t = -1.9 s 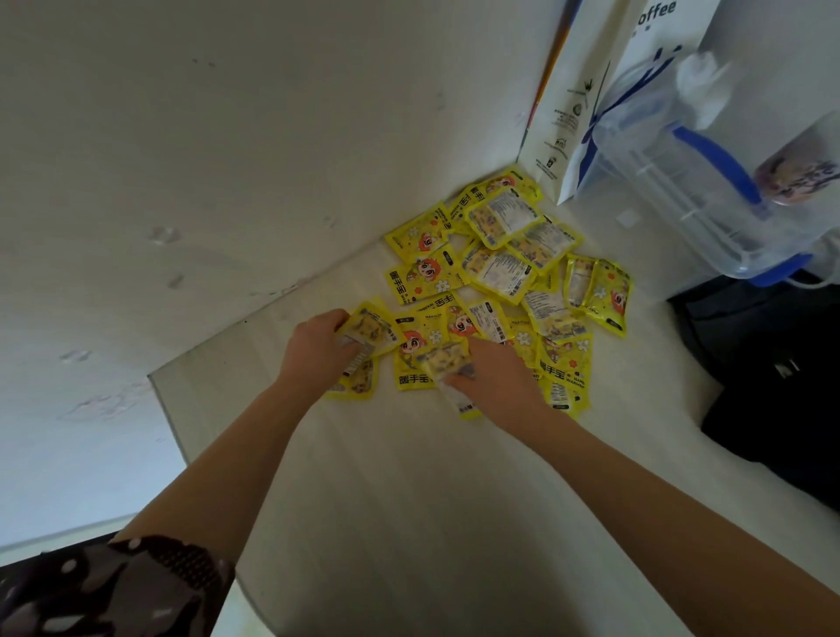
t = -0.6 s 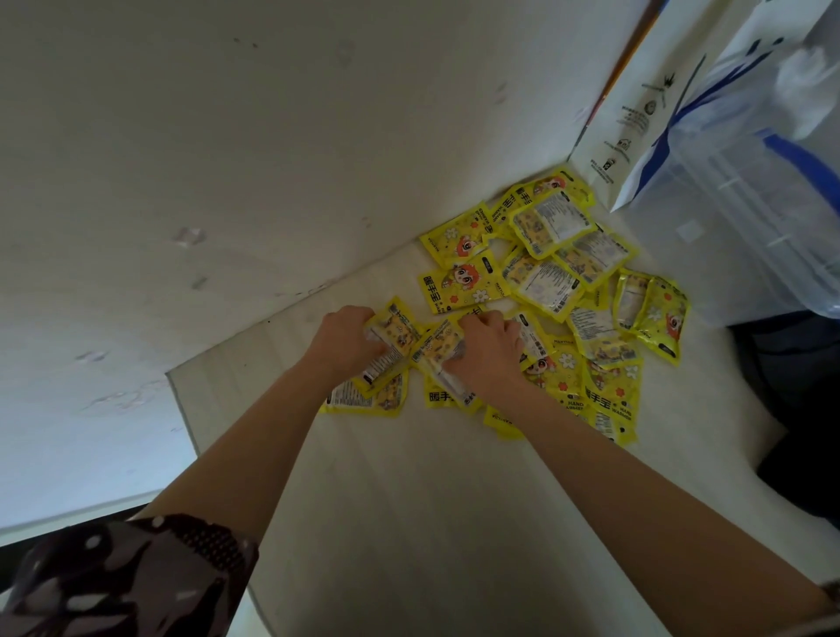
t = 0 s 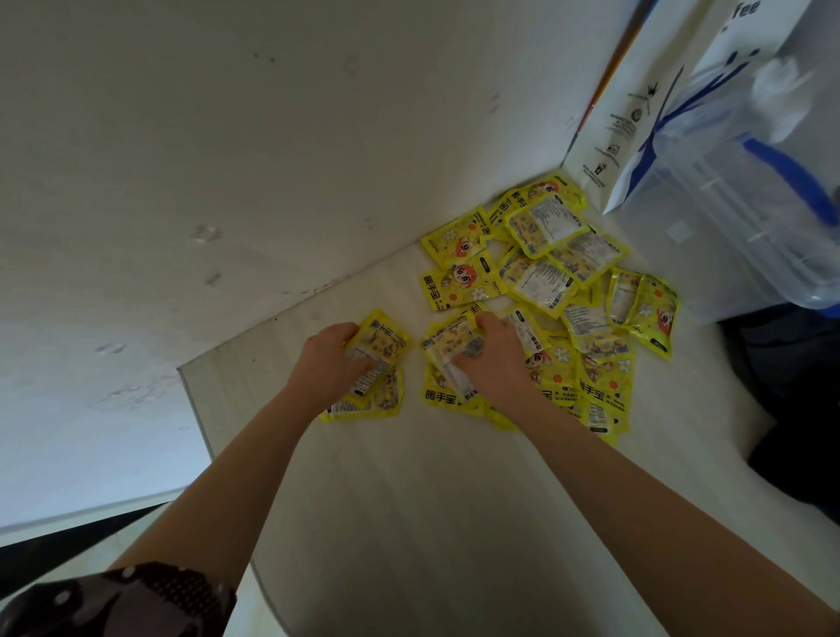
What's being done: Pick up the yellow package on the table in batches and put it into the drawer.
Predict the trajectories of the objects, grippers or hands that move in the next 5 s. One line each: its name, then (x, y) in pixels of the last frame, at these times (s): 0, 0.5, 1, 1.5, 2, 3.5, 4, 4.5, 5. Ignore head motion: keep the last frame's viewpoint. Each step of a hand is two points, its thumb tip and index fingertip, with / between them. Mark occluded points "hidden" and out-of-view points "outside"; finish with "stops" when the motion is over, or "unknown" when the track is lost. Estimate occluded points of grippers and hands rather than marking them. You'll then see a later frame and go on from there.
bunch of yellow packets: (371, 355) (362, 381) (366, 383) (371, 407) (415, 485) outside outside outside outside
bunch of yellow packets: (457, 355) (492, 335) (477, 331) (496, 347) (540, 470) outside outside outside outside
left hand: (371, 358)/(365, 345) (356, 387)/(361, 333) (360, 387)/(356, 352) (370, 411)/(353, 379) (425, 481)/(400, 453) outside outside outside outside
right hand: (453, 352)/(469, 320) (482, 328)/(509, 295) (480, 323)/(490, 303) (499, 338)/(510, 327) (536, 453)/(551, 438) outside outside outside outside

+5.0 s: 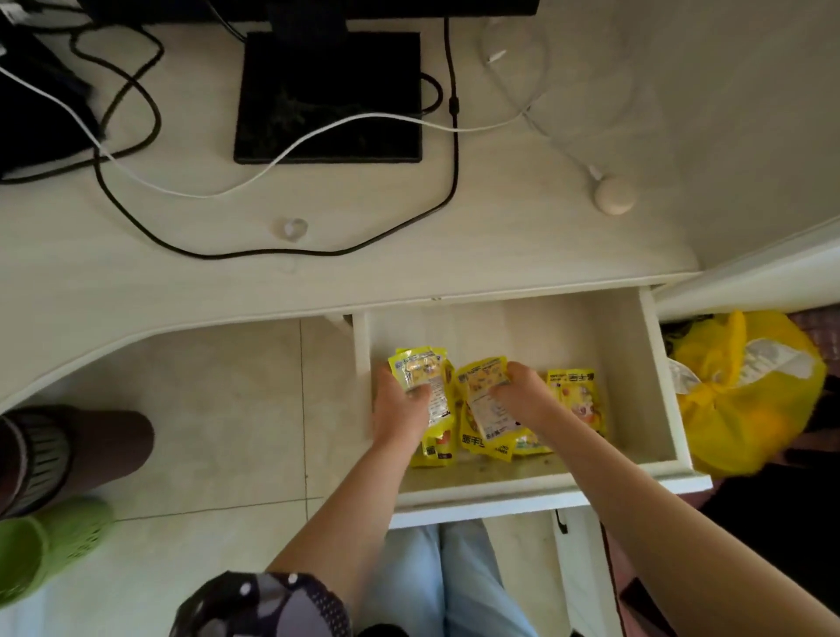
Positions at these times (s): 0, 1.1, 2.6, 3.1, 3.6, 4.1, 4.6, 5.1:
bunch of yellow packets: (488, 402) (477, 438) hidden hidden hidden hidden hidden hidden
left hand: (428, 382)/(402, 368) (422, 436)/(403, 402) outside outside outside outside outside outside
right hand: (498, 391)/(496, 383) (491, 395)/(479, 376) outside outside outside outside outside outside

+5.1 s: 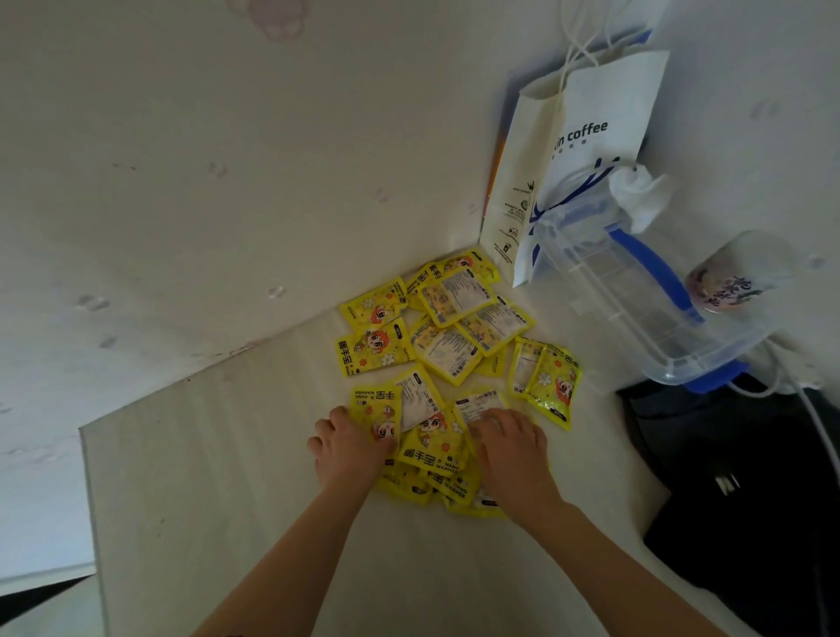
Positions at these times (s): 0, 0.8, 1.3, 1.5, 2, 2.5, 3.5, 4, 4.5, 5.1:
bunch of yellow packets: (375, 419) (358, 414) (403, 400) (402, 401) (396, 417) (353, 426) (411, 423) (394, 445) (378, 480) (381, 542)
bunch of yellow packets: (486, 420) (516, 431) (539, 464) (536, 461) (529, 466) (554, 481) (492, 463) (506, 461) (489, 472) (537, 546)
left hand: (394, 437)/(341, 412) (377, 426)/(357, 403) (408, 405)/(403, 385) (406, 401)/(384, 368) (398, 414)/(378, 386) (371, 433)/(357, 408) (430, 425)/(420, 413) (408, 442)/(400, 430) (392, 482)/(382, 467) (401, 549)/(392, 521)
right hand: (479, 455)/(475, 437) (510, 427)/(542, 369) (541, 463)/(545, 453) (530, 457)/(543, 446) (518, 461)/(533, 444) (552, 466)/(564, 453) (488, 452)/(491, 442) (506, 455)/(507, 439) (483, 467)/(493, 454) (529, 537)/(536, 504)

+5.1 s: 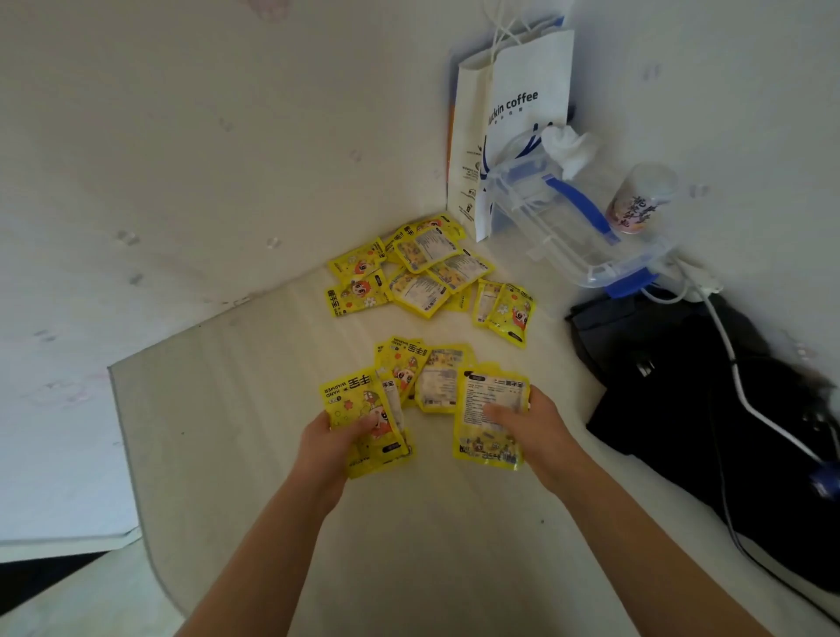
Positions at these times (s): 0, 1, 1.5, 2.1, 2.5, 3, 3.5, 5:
bunch of yellow packets: (365, 422) outside outside outside outside outside outside outside
bunch of yellow packets: (491, 418) outside outside hidden outside outside outside outside
left hand: (380, 420)/(374, 407) outside outside outside outside outside outside outside
right hand: (484, 410)/(491, 390) outside outside unknown

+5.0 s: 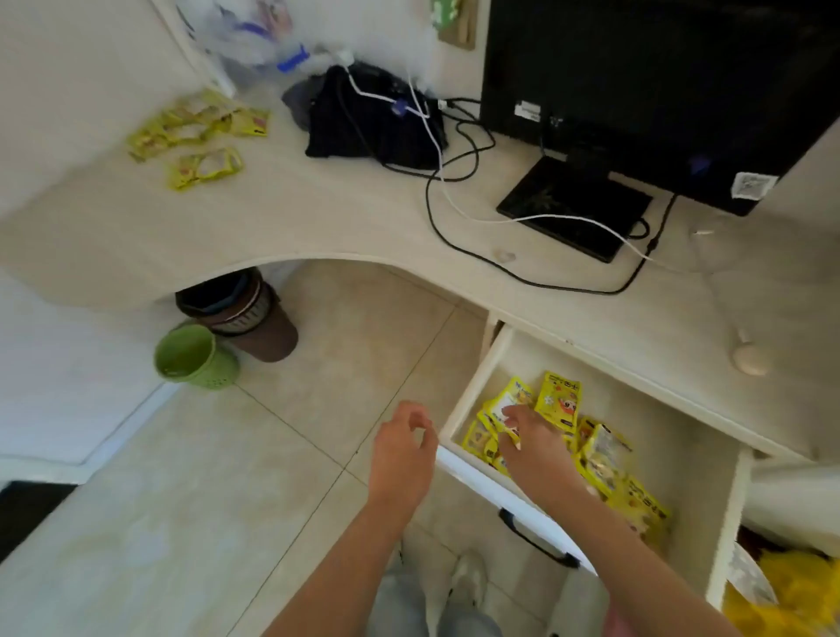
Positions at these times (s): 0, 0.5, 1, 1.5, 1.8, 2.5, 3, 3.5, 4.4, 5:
bunch of yellow packets: (186, 171) (186, 171) (186, 171) (186, 171) (186, 171) (186, 171) (185, 169) (187, 181) (177, 181) (178, 186)
left hand: (429, 432)/(431, 422) (220, 439)/(215, 417) (97, 385)/(97, 369) (106, 280)/(105, 276) (119, 227)/(120, 225) (153, 181)/(158, 178) (179, 159)/(161, 164) (182, 172)/(152, 172) (172, 172)/(163, 176) (174, 177)/(158, 177)
right hand: (507, 434)/(504, 412) (317, 406)/(316, 381) (196, 348)/(203, 327) (185, 240)/(189, 230) (183, 186)/(186, 180) (204, 152)/(214, 151) (207, 157)/(231, 156) (215, 161)/(231, 157) (211, 152)/(219, 156) (207, 167)/(218, 161)

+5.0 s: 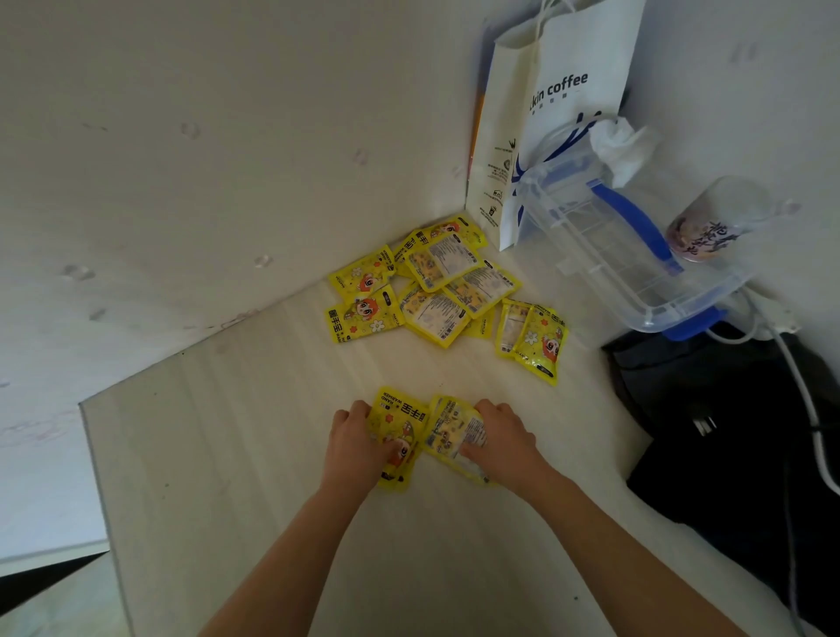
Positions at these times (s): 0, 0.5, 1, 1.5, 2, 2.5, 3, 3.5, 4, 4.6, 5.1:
bunch of yellow packets: (395, 437) (389, 452) (387, 427) (366, 324) (362, 325) (377, 350) (377, 354) (370, 376) (377, 469) outside outside
bunch of yellow packets: (459, 439) (474, 461) (515, 426) (553, 353) (540, 347) (528, 354) (522, 341) (541, 365) (535, 461) outside outside
left hand: (400, 443)/(373, 417) (397, 460)/(370, 435) (396, 438)/(366, 397) (375, 337)/(360, 320) (365, 328)/(354, 315) (382, 357)/(357, 356) (380, 358)/(362, 345) (380, 379)/(369, 370) (392, 476)/(380, 462) outside outside
right hand: (458, 444)/(471, 414) (468, 466)/(484, 437) (505, 433)/(526, 406) (541, 348)/(543, 341) (529, 342)/(537, 342) (520, 351)/(532, 347) (509, 334)/(531, 335) (533, 364)/(544, 358) (527, 461)/(533, 446) outside outside

